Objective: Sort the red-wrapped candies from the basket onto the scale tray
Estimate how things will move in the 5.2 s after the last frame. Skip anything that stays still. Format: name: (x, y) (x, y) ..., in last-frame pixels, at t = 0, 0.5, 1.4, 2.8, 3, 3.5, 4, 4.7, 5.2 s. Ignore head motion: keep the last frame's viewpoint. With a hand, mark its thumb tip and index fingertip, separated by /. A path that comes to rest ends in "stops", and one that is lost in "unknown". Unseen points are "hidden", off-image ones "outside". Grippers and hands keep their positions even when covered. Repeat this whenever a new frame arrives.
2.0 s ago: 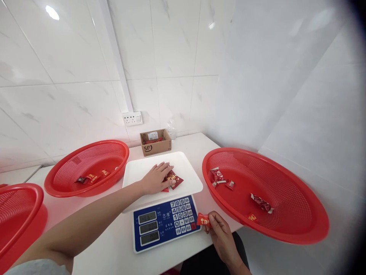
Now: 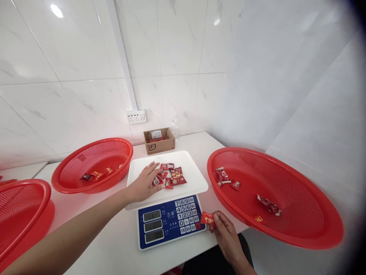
left hand: (164, 185)/(164, 171) (160, 177)/(163, 171) (167, 174)/(164, 169) (179, 183)/(180, 170) (179, 183)/(179, 171) (179, 183)/(178, 171) (180, 183)/(177, 170) (171, 186)/(169, 179) (172, 191)/(168, 183)

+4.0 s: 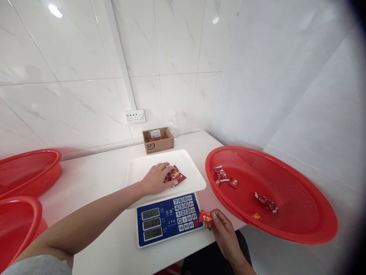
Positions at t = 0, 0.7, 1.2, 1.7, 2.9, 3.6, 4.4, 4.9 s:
left hand: (178, 182)/(175, 169) (169, 185)/(167, 178) (170, 189)/(166, 182) (173, 192)/(168, 180) (165, 185)/(161, 177) (170, 188)/(167, 167) (177, 186)/(177, 169) (181, 187)/(175, 174)

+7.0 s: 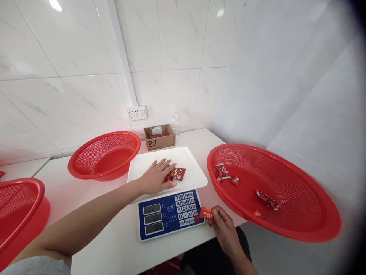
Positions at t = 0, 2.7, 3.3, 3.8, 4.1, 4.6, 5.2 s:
orange-red candy with yellow lettering: (206, 214) hidden hidden hidden (198, 260) (199, 261) (198, 263)
red and white snack packet: (222, 170) hidden (252, 178) (249, 177) (254, 178) (252, 181) (250, 173)
long red and white candy packet: (268, 200) hidden (263, 196) (256, 190) (253, 186) (252, 190) (250, 179)

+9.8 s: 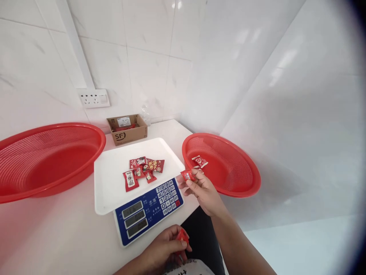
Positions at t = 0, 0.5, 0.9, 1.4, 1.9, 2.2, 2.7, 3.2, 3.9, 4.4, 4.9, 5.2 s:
orange-red candy with yellow lettering: (182, 237) (169, 207) (163, 208) (164, 211) (166, 213) (168, 216) (169, 221) (169, 220) (167, 221) (166, 222) stops
small red candy with white print: (187, 176) (179, 194) (172, 200) (171, 202) (172, 202) (171, 204) (173, 209) (174, 209) (175, 209) (167, 212) (169, 209) (170, 207)
left hand: (188, 243)/(185, 239) (179, 208)/(179, 208) (170, 209)/(169, 217) (168, 205)/(167, 215) (167, 203)/(167, 216) (171, 205)/(170, 219) (171, 207)/(170, 223) (170, 205)/(171, 222) (169, 206)/(168, 222) (173, 211)/(170, 225) (169, 207)/(170, 220) (167, 205)/(168, 221)
right hand: (186, 180)/(183, 176) (180, 199)/(174, 203) (173, 203)/(169, 205) (177, 197)/(180, 211) (179, 198)/(180, 213) (178, 200)/(181, 215) (177, 202)/(185, 217) (178, 201)/(182, 216) (178, 200)/(183, 212) (171, 208)/(179, 217) stops

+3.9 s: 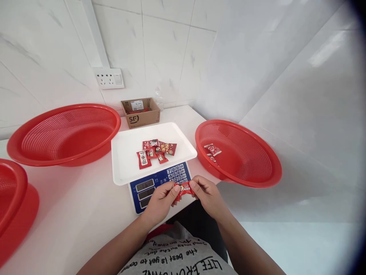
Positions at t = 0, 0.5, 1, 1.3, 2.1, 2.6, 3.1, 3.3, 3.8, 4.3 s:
orange-red candy with yellow lettering: (177, 198) (176, 199) (175, 200) (174, 200) (175, 182) (180, 186) (182, 186) (181, 186) (184, 187) (180, 184)
small red candy with white print: (185, 189) (178, 191) (180, 188) (181, 186) (197, 174) (201, 194) (197, 197) (195, 197) (195, 198) (198, 201)
left hand: (180, 185)/(178, 199) (184, 190)/(180, 202) (180, 186)/(180, 198) (178, 184)/(177, 198) (181, 186)/(184, 181) (186, 190)/(190, 193) (187, 190)/(189, 202) (187, 190)/(188, 203) (181, 186)/(189, 203) (179, 187)/(180, 188)
right hand: (190, 181)/(194, 193) (182, 187)/(189, 196) (183, 185)/(185, 193) (182, 185)/(187, 194) (201, 171)/(200, 178) (193, 176)/(192, 182) (187, 179)/(190, 190) (187, 179)/(190, 189) (185, 182)/(187, 191) (187, 185)/(182, 176)

